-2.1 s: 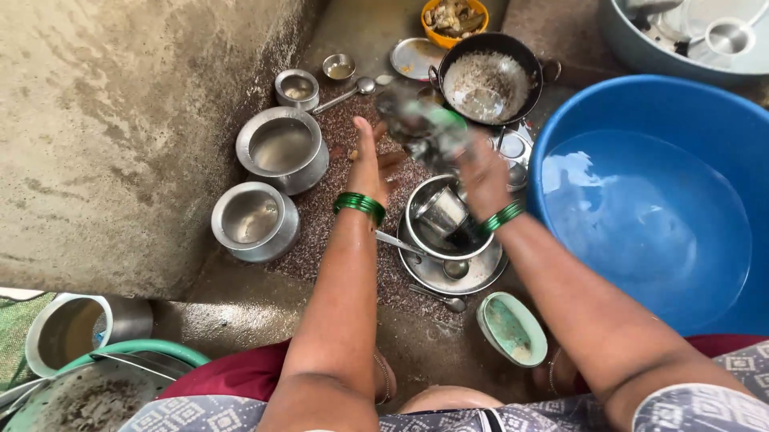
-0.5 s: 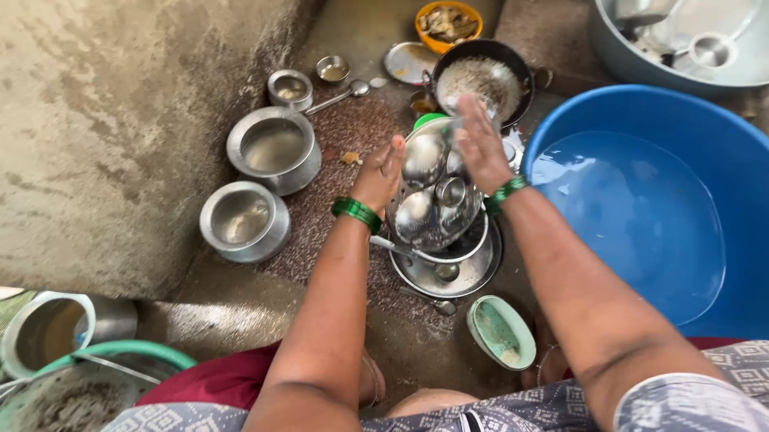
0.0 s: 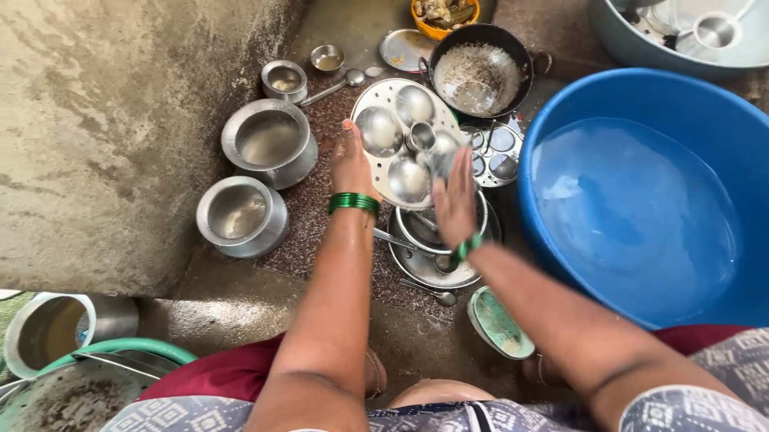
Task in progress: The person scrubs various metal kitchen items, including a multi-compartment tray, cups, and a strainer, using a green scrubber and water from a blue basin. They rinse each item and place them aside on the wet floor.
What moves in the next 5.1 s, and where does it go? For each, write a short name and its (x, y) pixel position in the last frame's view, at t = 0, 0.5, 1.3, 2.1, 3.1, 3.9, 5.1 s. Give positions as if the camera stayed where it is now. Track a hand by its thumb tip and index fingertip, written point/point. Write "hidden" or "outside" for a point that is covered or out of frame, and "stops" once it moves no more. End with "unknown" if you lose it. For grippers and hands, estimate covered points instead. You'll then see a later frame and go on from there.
steel four-cup idli tray: (406, 142) (408, 138) (428, 139) (360, 138) (443, 151) (442, 138) (456, 156)
dark green scrubber pad: (445, 166) (441, 168) (450, 149) hidden (504, 329) stops
left hand: (346, 120)/(360, 125) (351, 119)/(364, 121) (412, 127)/(414, 136) (330, 131)/(336, 130) (413, 136)/(414, 127) (391, 121)/(390, 112) (436, 130)/(438, 136)
right hand: (440, 175)/(458, 140) (436, 175)/(424, 153) (454, 152)/(444, 143) (460, 276)/(455, 267) (558, 195)/(542, 193) (490, 148)/(486, 145) (539, 176)/(521, 174)

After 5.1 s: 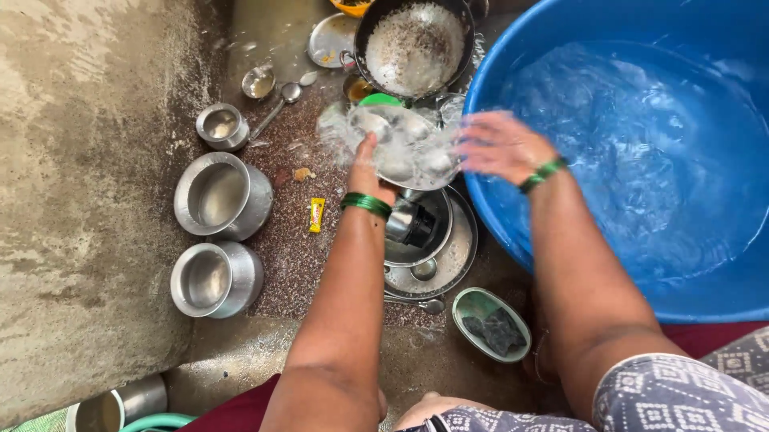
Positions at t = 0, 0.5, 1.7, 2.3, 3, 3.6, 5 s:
steel four-cup idli tray: (405, 146) (416, 149) (357, 135) (344, 137) (357, 132) (378, 145) (576, 112)
left hand: (369, 131)/(381, 129) (388, 132)/(382, 113) (284, 145)/(300, 139) (273, 147)/(287, 141) (292, 143)/(300, 134) (324, 139)/(328, 135) (486, 261)/(504, 203)
right hand: (511, 132)/(495, 130) (463, 110)/(443, 116) (397, 191)/(382, 191) (410, 197)/(389, 192) (434, 173)/(407, 168) (612, 156)/(595, 156) (607, 127)/(618, 112)

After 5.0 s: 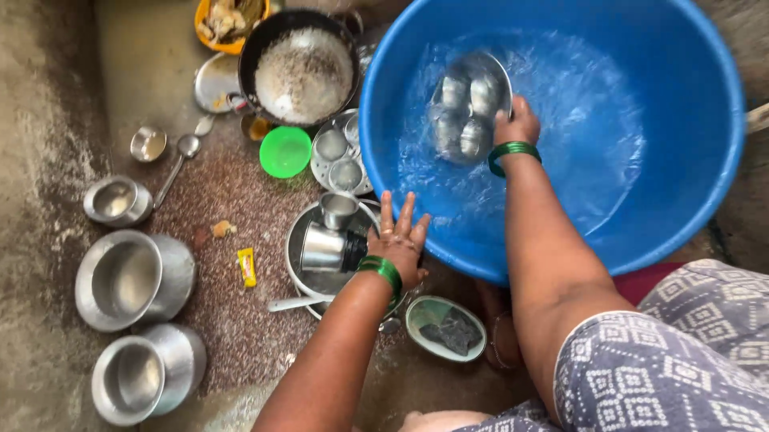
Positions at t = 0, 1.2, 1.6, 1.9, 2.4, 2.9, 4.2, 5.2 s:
steel four-cup idli tray: (471, 108) outside hidden hidden hidden hidden hidden hidden
steel mixer jar with black base: (333, 250) (333, 250) (333, 250) (344, 242) (349, 250) (349, 250) (339, 197) (316, 216)
small steel cup: (338, 209) (338, 209) (338, 209) (338, 209) (327, 214) (317, 197) hidden hidden
left hand: (425, 277)/(426, 215) (436, 297)/(424, 228) (389, 254)/(401, 216) (334, 249)/(313, 234) (353, 226)/(342, 210) (326, 187)/(320, 184) (321, 223)/(331, 228) (242, 201)/(281, 198)
right hand: (502, 116)/(507, 101) outside (387, 197)/(387, 194) (380, 217)/(374, 220) (515, 150)/(499, 153) (484, 129)/(466, 133) (466, 146)/(440, 154) (294, 214)/(301, 188)

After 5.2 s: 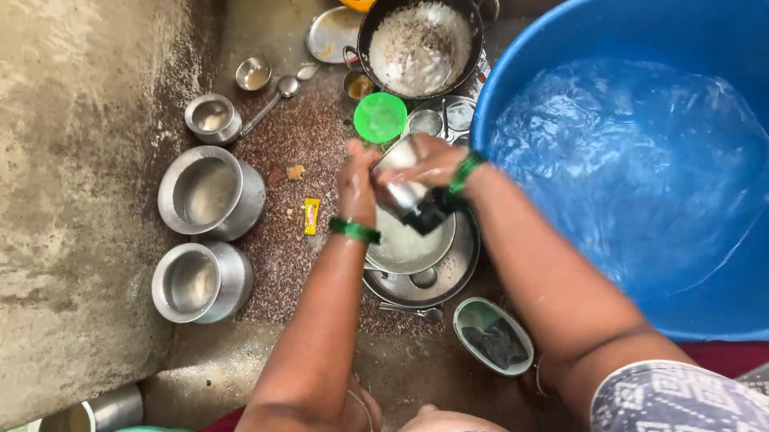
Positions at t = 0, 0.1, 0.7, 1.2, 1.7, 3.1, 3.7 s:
steel mixer jar with black base: (411, 186) (416, 195) (421, 195) (426, 195) hidden (387, 186) (375, 168)
left hand: (351, 149)/(380, 158) (360, 151)/(392, 164) (362, 137)/(390, 164) (402, 168)/(399, 182) (397, 129)/(401, 151) (327, 165)/(345, 172) (397, 172)/(391, 160)
right hand: (395, 177)/(404, 155) (401, 187)/(410, 175) (392, 229)/(399, 166) (553, 155)/(549, 152) (413, 189)/(412, 148) (421, 178)/(395, 176) (434, 180)/(427, 140)

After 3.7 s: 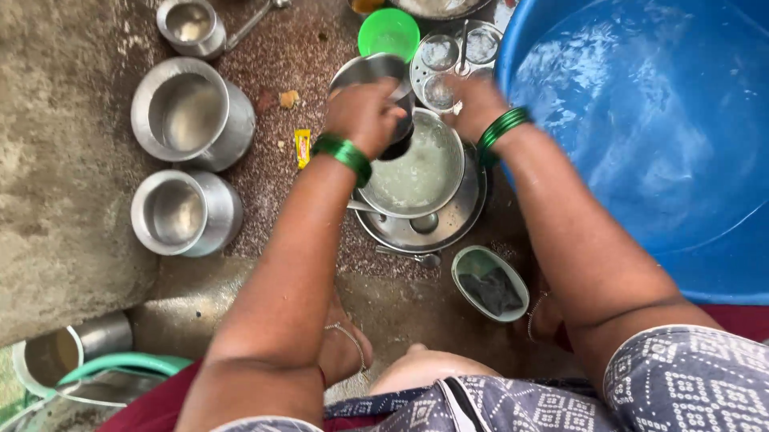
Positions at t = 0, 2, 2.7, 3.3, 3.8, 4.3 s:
long steel ladle: (387, 212) (363, 271) (407, 150) (413, 145) (434, 108) (413, 131)
left hand: (400, 108)/(394, 93) (411, 258)/(420, 253) (421, 116)/(420, 110) (416, 90)/(435, 79) (448, 93)/(448, 68) (427, 95)/(439, 102)
right hand: (438, 121)/(434, 73) outside (612, 100)/(591, 96) (632, 141)/(614, 129) (456, 67)/(456, 50) (497, 79)/(485, 71)

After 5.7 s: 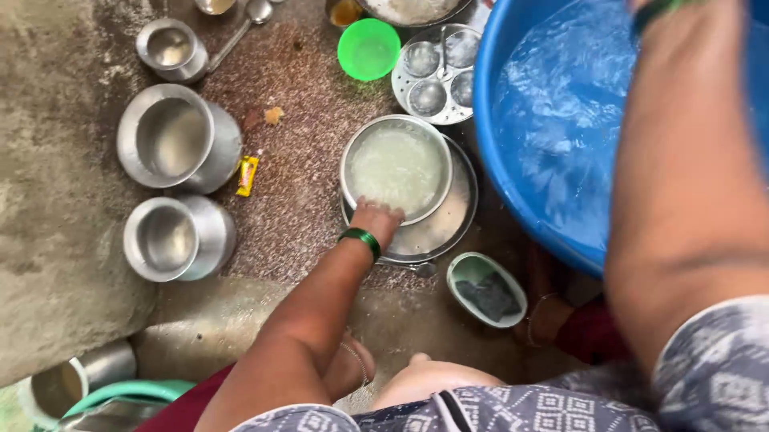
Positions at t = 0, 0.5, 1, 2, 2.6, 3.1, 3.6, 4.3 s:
embossed steel bowl: (395, 169) (391, 163) (356, 98) (369, 99) (355, 90) outside hidden hidden
small green plastic bowl: (369, 49) (369, 49) (369, 49) (369, 49) (369, 49) (369, 49) (369, 49) outside
small steel cup with brown residue: (345, 12) (345, 12) (345, 12) (345, 12) (345, 12) (345, 12) (345, 12) outside
left hand: (392, 218)/(399, 215) (367, 137)/(372, 120) (282, 85)/(298, 85) (301, 104)/(295, 86) (292, 75)/(294, 65) (275, 110)/(283, 102) (326, 78)/(313, 64) (380, 22)/(381, 29)

